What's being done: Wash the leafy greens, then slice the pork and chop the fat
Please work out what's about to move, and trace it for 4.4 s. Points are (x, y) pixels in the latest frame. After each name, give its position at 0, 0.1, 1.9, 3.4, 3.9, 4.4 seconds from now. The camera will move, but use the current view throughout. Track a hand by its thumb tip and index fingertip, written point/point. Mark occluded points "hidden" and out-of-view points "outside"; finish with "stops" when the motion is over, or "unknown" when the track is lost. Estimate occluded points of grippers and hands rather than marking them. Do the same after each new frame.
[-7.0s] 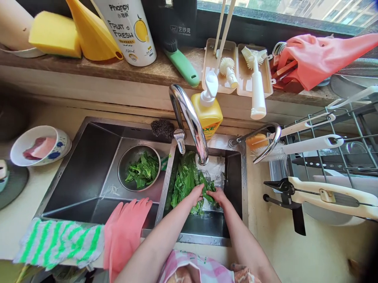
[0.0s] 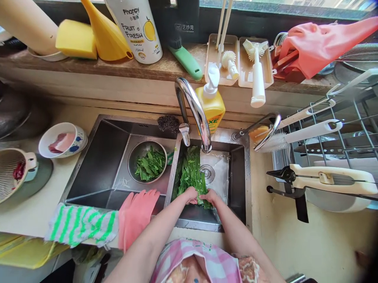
bunch of leafy greens: (198, 191) (200, 190) (202, 175) (206, 178) (208, 178) (198, 188)
left hand: (202, 192)/(199, 194) (205, 188)/(201, 191) (203, 173)/(200, 179) (210, 174)/(206, 174) (210, 178)/(210, 176) (197, 183)/(195, 183)
right hand: (200, 195)/(203, 192) (201, 192)/(202, 189) (214, 180)/(213, 181) (207, 179)/(207, 179) (210, 174)/(210, 173) (203, 184)/(204, 185)

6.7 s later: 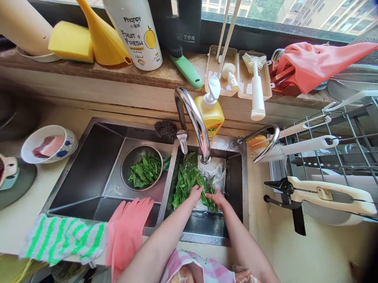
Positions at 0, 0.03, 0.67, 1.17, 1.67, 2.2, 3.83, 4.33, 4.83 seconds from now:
bunch of leafy greens: (202, 191) (202, 190) (204, 188) (207, 185) (195, 194) (200, 187) (201, 190) (204, 186) (207, 192)
left hand: (204, 184)/(203, 187) (204, 183)/(202, 186) (201, 179)/(199, 181) (206, 182)/(203, 183) (193, 200)/(190, 200) (201, 186)/(198, 189) (202, 184)/(199, 184) (199, 178)/(198, 181) (204, 187)/(204, 187)
right hand: (204, 193)/(207, 187) (204, 194)/(206, 188) (211, 185)/(210, 183) unknown

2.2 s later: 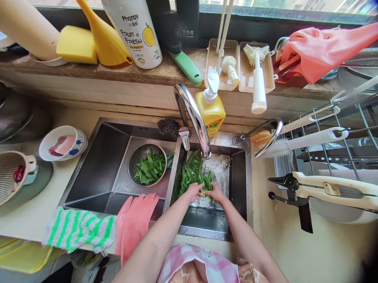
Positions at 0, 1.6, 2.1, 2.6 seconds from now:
bunch of leafy greens: (204, 184) (205, 187) (208, 182) (211, 188)
left hand: (205, 183)/(202, 186) (206, 181)/(203, 181) (203, 175)/(202, 178) (208, 183)/(208, 184)

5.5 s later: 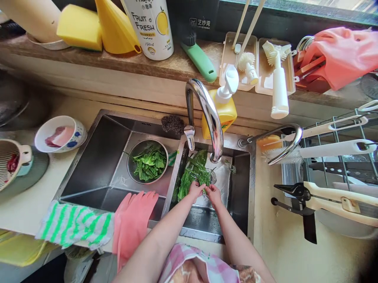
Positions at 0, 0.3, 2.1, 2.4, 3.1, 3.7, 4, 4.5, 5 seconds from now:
bunch of leafy greens: (201, 177) (203, 179) (202, 181) (201, 181) (205, 184) (205, 186) (205, 183) stops

